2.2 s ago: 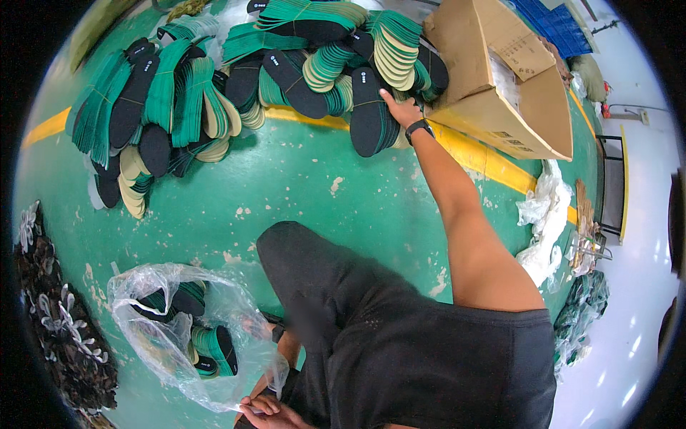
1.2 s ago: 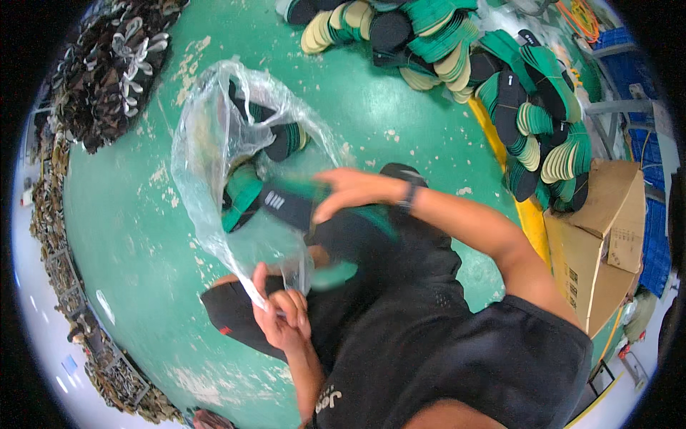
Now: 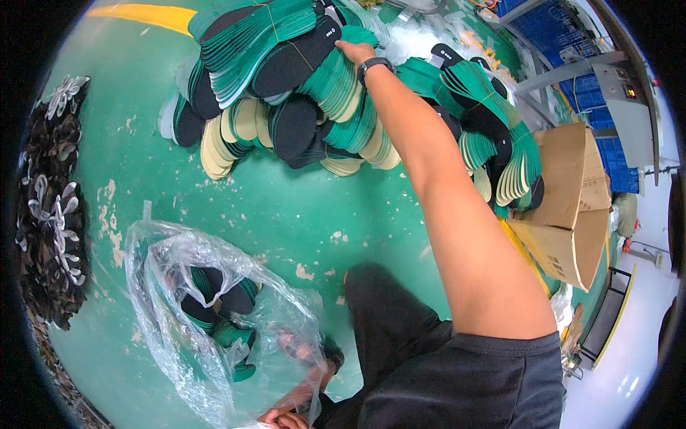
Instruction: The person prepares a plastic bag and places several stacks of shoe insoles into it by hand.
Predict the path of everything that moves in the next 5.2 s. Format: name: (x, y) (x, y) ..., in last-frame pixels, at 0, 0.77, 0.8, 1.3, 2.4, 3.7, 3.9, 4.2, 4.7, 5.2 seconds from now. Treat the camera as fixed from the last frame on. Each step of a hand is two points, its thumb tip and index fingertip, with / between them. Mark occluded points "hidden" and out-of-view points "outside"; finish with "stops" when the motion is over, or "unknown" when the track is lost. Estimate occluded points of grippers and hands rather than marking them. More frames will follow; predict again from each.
clear plastic bag: (220, 316) (226, 323) (228, 322) (225, 321) (237, 344) (222, 338) (214, 329) (215, 350) (218, 388) (225, 346)
stack of green and black insoles: (338, 77) (331, 76) (332, 78) (323, 79) (346, 209) (230, 332) stops
stack of green and black insoles: (359, 129) (359, 129) (359, 129) (359, 129) (359, 129) (359, 129) (353, 109) (355, 151) (251, 382) (240, 364)
left hand: (271, 428)/(276, 414) (273, 419)/(276, 409) (275, 419)/(277, 409) outside/(270, 415) outside outside outside outside outside outside
right hand: (340, 41)/(353, 51) (358, 47)/(342, 50) (358, 47)/(339, 52) (355, 53)/(332, 53) (348, 236)/(352, 188) (366, 93)/(412, 91) (334, 93)/(382, 75) (350, 161)/(377, 115) (225, 414)/(210, 382) (295, 203)/(298, 182)

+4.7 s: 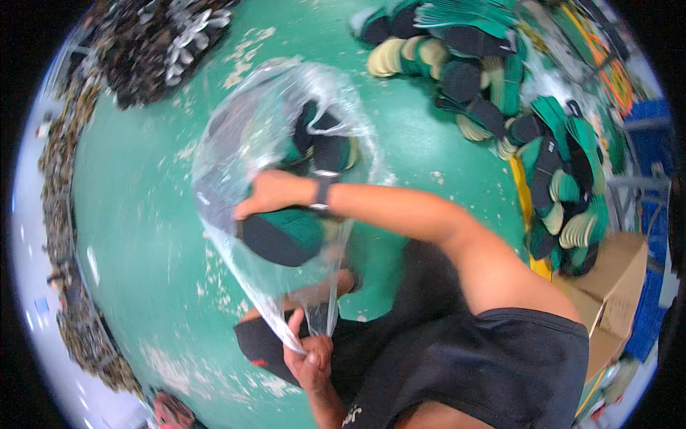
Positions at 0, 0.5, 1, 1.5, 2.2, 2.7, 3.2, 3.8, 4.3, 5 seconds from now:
clear plastic bag: (284, 172) (313, 160) (326, 153) (327, 157) (322, 162) (307, 179) (288, 186) (277, 183) (272, 179) (188, 200)
stack of green and black insoles: (479, 118) (479, 118) (477, 124) (449, 144) (440, 142) (483, 178) (310, 243) (274, 233) (266, 200) hidden
left hand: (311, 353)/(290, 311) (250, 310)/(247, 277) (271, 269)/(283, 252) (268, 302)/(283, 281) (270, 291)/(287, 276) (243, 326)/(253, 305) (296, 336)/(261, 305) (327, 347)/(279, 300) (254, 341)/(235, 299) (68, 302)/(70, 276)
right hand: (242, 223)/(251, 195) (438, 115)/(446, 107) (468, 113)/(477, 105) (447, 130)/(472, 138) (445, 130)/(447, 137) (476, 198)/(502, 177) (322, 258)/(304, 218) (266, 245)/(260, 193) (321, 150)/(321, 128) unknown

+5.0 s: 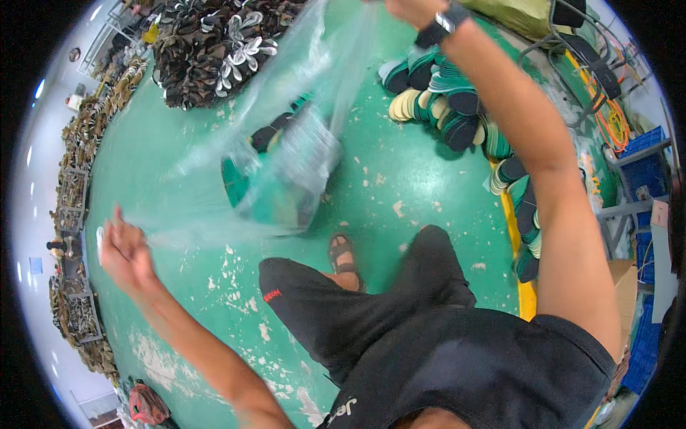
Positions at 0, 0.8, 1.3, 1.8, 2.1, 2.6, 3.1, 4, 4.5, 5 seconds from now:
clear plastic bag: (273, 156) (439, 182) (408, 163) (393, 169) (385, 178) (364, 180) (376, 173) (384, 150) (391, 146) (396, 151)
stack of green and black insoles: (575, 186) (575, 186) (572, 173) (558, 160) (472, 166) (388, 194) (344, 151) (359, 115) stops
stack of green and black insoles: (507, 174) (507, 174) (507, 174) (507, 174) (507, 174) (507, 174) (507, 174) (523, 170) (517, 173) (462, 206)
left hand: (117, 217)/(124, 199) (341, 251)/(342, 243) (368, 230)/(373, 238) (312, 290)/(315, 271) (323, 296)/(309, 267) (365, 314)/(333, 273) (366, 311)/(339, 270) (308, 232)/(311, 219) (330, 215)/(330, 209) (313, 241)/(326, 223)
right hand: outside (522, 218)/(532, 220) (567, 188)/(589, 185) (562, 188)/(575, 180) (500, 205)/(497, 161) (392, 191)/(393, 199) (355, 115)/(344, 124) (521, 164)/(512, 180) (513, 176)/(512, 183) (466, 227)/(491, 211)

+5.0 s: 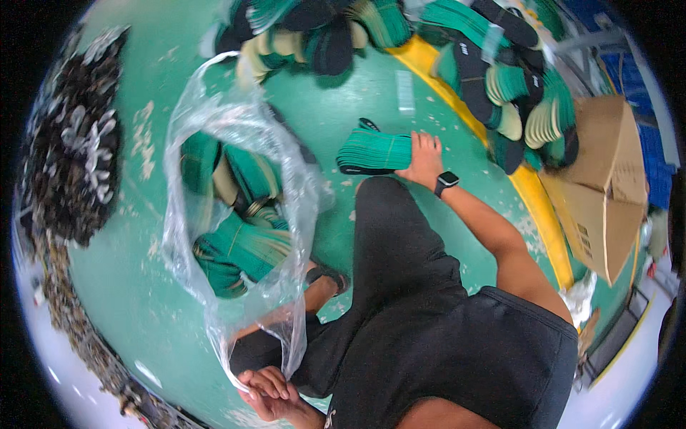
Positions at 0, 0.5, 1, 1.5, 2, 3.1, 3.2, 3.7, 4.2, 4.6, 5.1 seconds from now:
clear plastic bag: (241, 209) (221, 247) (242, 237) (245, 203) (247, 187) (250, 194) (252, 194) (251, 202) (222, 266) (231, 253) (245, 222)
stack of green and black insoles: (381, 152) (396, 142) (227, 292) (230, 277) stops
stack of green and black insoles: (511, 84) (511, 84) (511, 84) (511, 84) (502, 86) (483, 101) (455, 116) (390, 149) (382, 136) (246, 289) (262, 276)
stack of green and black insoles: (469, 80) (469, 80) (469, 80) (469, 80) (469, 80) (469, 80) (469, 80) (469, 80) (469, 80) (469, 80) (425, 112)
left hand: (246, 396)/(242, 370) (248, 411)/(206, 381) (274, 413)/(232, 366) (242, 385)/(232, 352) (234, 349)/(228, 322) (262, 363)/(264, 336) (262, 361)/(265, 337) (268, 382)/(262, 351) (253, 423)/(217, 386) outside/(218, 375) (245, 415)/(226, 379)
right hand: (400, 172)/(418, 136) (395, 161)/(415, 129) (247, 301)/(222, 292) (473, 78)/(492, 75) (511, 68)/(503, 77) (478, 114)/(482, 104) (441, 153)/(464, 133) (392, 168)/(416, 131) (382, 158)/(402, 119) (279, 257)/(233, 246) (423, 105)/(438, 92)

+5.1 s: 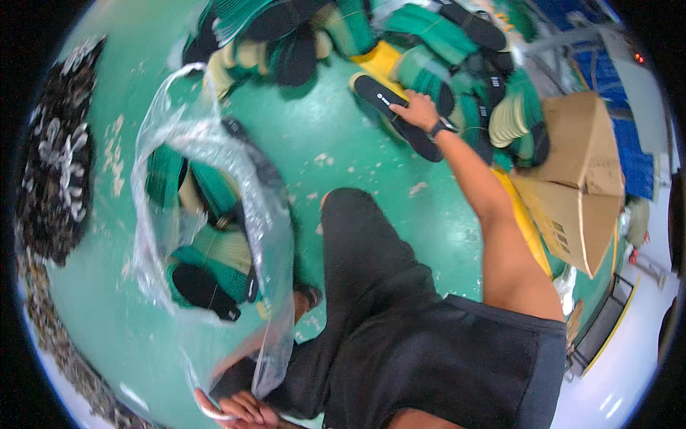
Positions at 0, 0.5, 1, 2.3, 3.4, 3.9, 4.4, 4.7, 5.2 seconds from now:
clear plastic bag: (212, 225) (199, 242) (193, 238) (144, 423) outside (349, 165) (340, 185) (367, 169) (403, 234)
stack of green and black insoles: (228, 280) (245, 265) (245, 265) hidden hidden hidden hidden hidden hidden
stack of green and black insoles: (397, 116) (363, 136) (210, 224) hidden hidden hidden hidden hidden hidden
stack of green and black insoles: (514, 110) (514, 110) (514, 110) (514, 110) (514, 110) (492, 96) (494, 106) (519, 103) (481, 335)
left hand: (219, 427)/(198, 390) (241, 427)/(216, 391) (247, 414)/(221, 375) outside outside outside outside outside outside/(401, 423)
right hand: (395, 109)/(410, 96) (359, 150)/(377, 109) (218, 224)/(245, 153) unknown

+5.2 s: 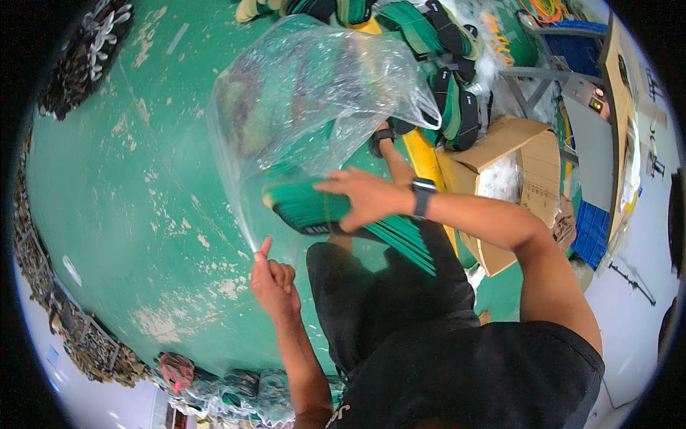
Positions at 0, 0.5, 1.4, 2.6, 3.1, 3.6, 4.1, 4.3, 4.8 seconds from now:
clear plastic bag: (305, 118) (293, 108) (285, 127) (311, 98) (296, 120) (291, 129) (293, 106) (290, 105) (284, 118)
stack of green and black insoles: (343, 212) (279, 178) hidden hidden hidden hidden hidden hidden hidden
stack of green and black insoles: hidden hidden (441, 31) (277, 129) hidden hidden hidden hidden hidden
stack of green and black insoles: (411, 27) (411, 27) (411, 27) (411, 27) (411, 27) (406, 16) (369, 98) (328, 163) (277, 130)
left hand: (255, 257)/(271, 243) (273, 259)/(282, 248) (263, 274)/(272, 282) (255, 259)/(267, 242) (293, 259)/(300, 259) (301, 285)/(299, 287) (273, 251)/(282, 237) (281, 253)/(293, 237) (270, 253)/(283, 237)
right hand: (346, 222)/(320, 179) (258, 169)/(269, 144) (441, 28)/(460, 28) (286, 137)/(271, 96) (409, 38)/(423, 23) (400, 23)/(410, 4) (409, 99)/(373, 95) (318, 168)/(317, 168) (302, 71)/(313, 33)

